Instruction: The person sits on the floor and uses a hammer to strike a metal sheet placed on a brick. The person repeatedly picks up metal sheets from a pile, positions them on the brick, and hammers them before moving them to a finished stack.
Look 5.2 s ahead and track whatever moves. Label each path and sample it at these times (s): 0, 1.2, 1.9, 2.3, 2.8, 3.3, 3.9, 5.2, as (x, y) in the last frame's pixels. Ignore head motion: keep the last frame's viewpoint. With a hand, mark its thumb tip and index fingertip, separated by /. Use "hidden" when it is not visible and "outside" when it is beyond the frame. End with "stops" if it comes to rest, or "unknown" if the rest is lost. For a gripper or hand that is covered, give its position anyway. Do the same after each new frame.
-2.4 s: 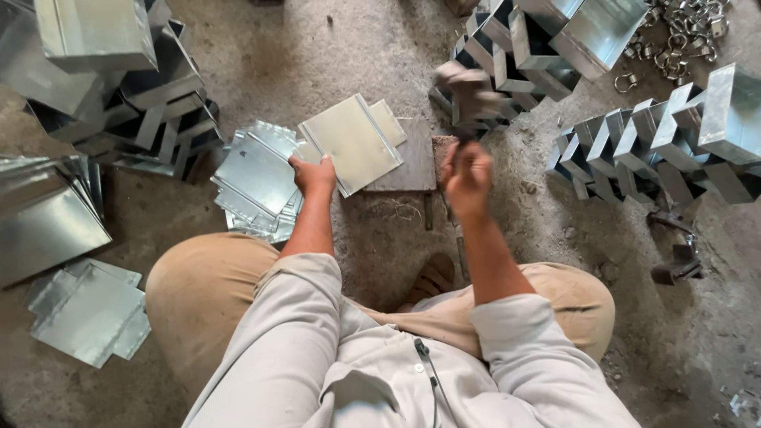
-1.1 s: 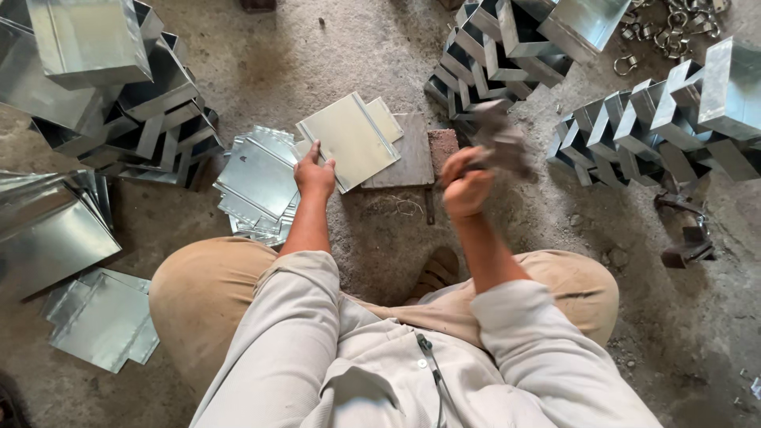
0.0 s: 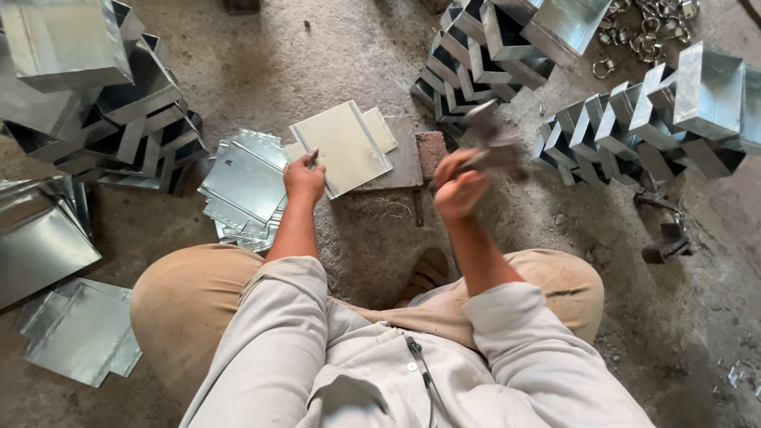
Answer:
hammer: (485, 155) (405, 171) (416, 142) (400, 177) (445, 162) (471, 165) (446, 165) (401, 158)
right hand: (463, 173)/(445, 172) (407, 174)/(411, 187) (417, 165)/(418, 181) (407, 182)/(415, 195) (415, 168)/(416, 170) (452, 186)/(444, 179) (419, 178)/(419, 179) (401, 173)/(408, 176)

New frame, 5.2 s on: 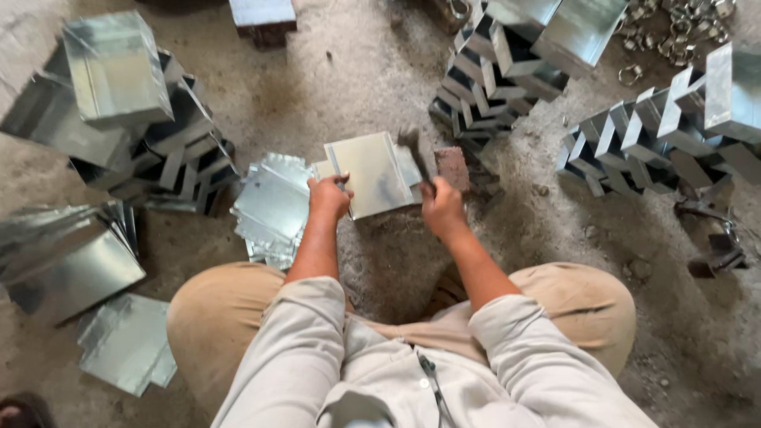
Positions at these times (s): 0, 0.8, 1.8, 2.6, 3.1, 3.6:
hammer: (422, 170) (485, 139) (471, 103) (455, 159) (488, 152) (505, 110)
right hand: (423, 185)/(430, 188) (459, 165)/(456, 171) (460, 142)/(460, 156) (433, 172)/(434, 173) (448, 164)/(449, 164) (468, 144)/(469, 150)

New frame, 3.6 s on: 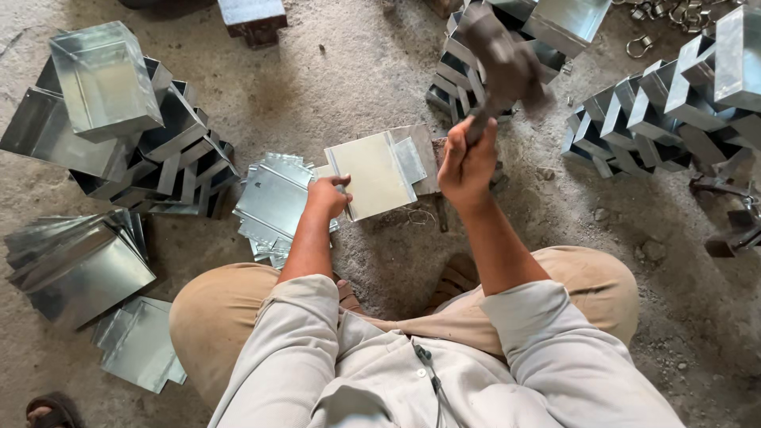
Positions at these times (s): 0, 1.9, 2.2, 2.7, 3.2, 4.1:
hammer: (491, 97) (424, 139) (420, 113) (431, 147) (454, 172) (472, 179)
flat notched metal sheet: (370, 175) (371, 178) (370, 178) (373, 180) (376, 156) (385, 161)
left hand: (351, 198)/(347, 179) (350, 200)/(349, 177) (350, 199)/(350, 177) (347, 195)/(323, 150) (346, 144)/(339, 145) (351, 186)/(324, 169)
right hand: (455, 135)/(458, 141) (438, 179)/(436, 159) (425, 152)/(433, 139) (436, 171)/(440, 166) (454, 186)/(456, 192) (466, 200)/(466, 203)

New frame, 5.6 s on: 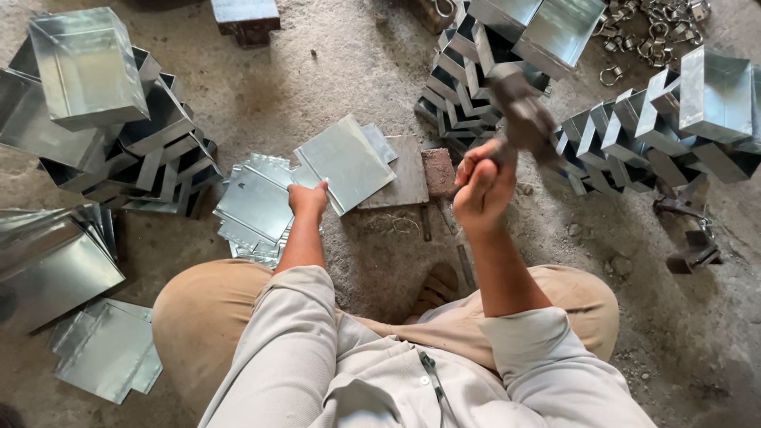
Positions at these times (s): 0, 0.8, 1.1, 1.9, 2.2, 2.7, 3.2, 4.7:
hammer: (514, 133) (416, 184) (533, 154) (416, 189) (491, 133) (455, 131) (433, 141) (408, 183)
flat notched metal sheet: (345, 164) (350, 166) (353, 169) (352, 172) (357, 172) (358, 175) stops
left hand: (326, 183)/(297, 189) (331, 186)/(308, 192) (334, 190)/(312, 193) (337, 196)/(290, 168) (341, 196)/(315, 165) (340, 198)/(321, 168) (338, 200)/(321, 171) (346, 207)/(329, 173)
right hand: (488, 165)/(476, 164) (423, 187)/(430, 190) (500, 187)/(482, 170) (412, 197)/(421, 197) (469, 172)/(465, 169) (450, 163)/(450, 170) (430, 173)/(437, 182) (416, 201)/(425, 193)

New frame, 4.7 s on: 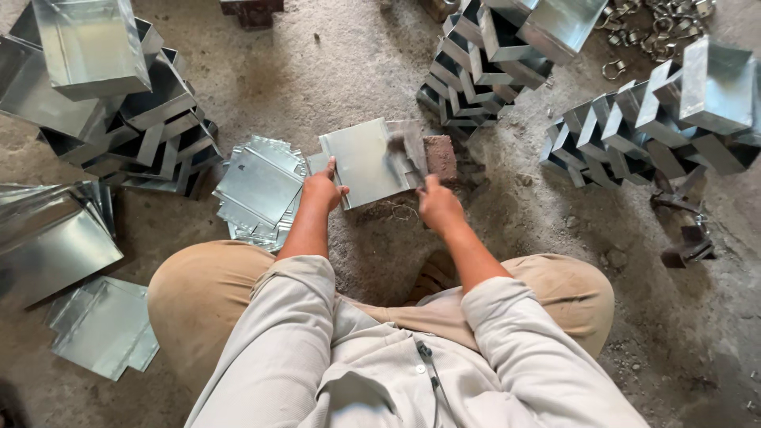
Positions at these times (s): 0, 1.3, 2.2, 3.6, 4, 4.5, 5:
hammer: (411, 169) (437, 121) (407, 155) (416, 108) (404, 119) (424, 157) (464, 181)
flat notched metal sheet: (364, 163) (367, 169) (365, 164) (362, 165) (362, 168) (355, 165) (391, 143)
left hand: (347, 191)/(331, 155) (347, 202)/(337, 162) (342, 199)/(334, 158) (336, 202)/(332, 161) (335, 204)/(330, 163) (325, 182)/(280, 151) (363, 139)/(350, 134)
right hand: (418, 187)/(428, 180) (436, 159)/(443, 154) (422, 173)/(427, 162) (418, 148)/(428, 139) (413, 161)/(421, 151) (423, 180)/(430, 178) (463, 203)/(465, 198)

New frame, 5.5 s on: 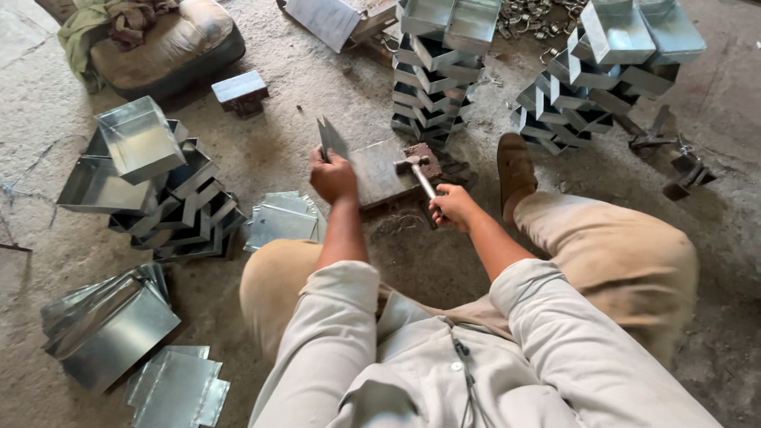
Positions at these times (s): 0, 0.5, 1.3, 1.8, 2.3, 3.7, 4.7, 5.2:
hammer: (424, 184) (403, 201) (437, 179) (494, 157) (391, 171) (413, 191) (438, 149) (422, 139)
flat notched metal sheet: (333, 143) (326, 195) (356, 208) (329, 209) (328, 210) (328, 211) (333, 212) (335, 211)
left hand: (330, 151)/(329, 148) (351, 187)/(342, 169) (329, 208)/(296, 211) (304, 215)/(291, 230) (306, 217)/(287, 234) (307, 216)/(289, 232) (311, 219)/(291, 235) (314, 216)/(291, 232)
right hand: (432, 202)/(431, 194) (402, 219)/(405, 221) (423, 186)/(426, 202) (476, 182)/(450, 165) (397, 187)/(399, 205) (401, 204)/(407, 209) (431, 181)/(421, 183) (414, 166)/(413, 180)

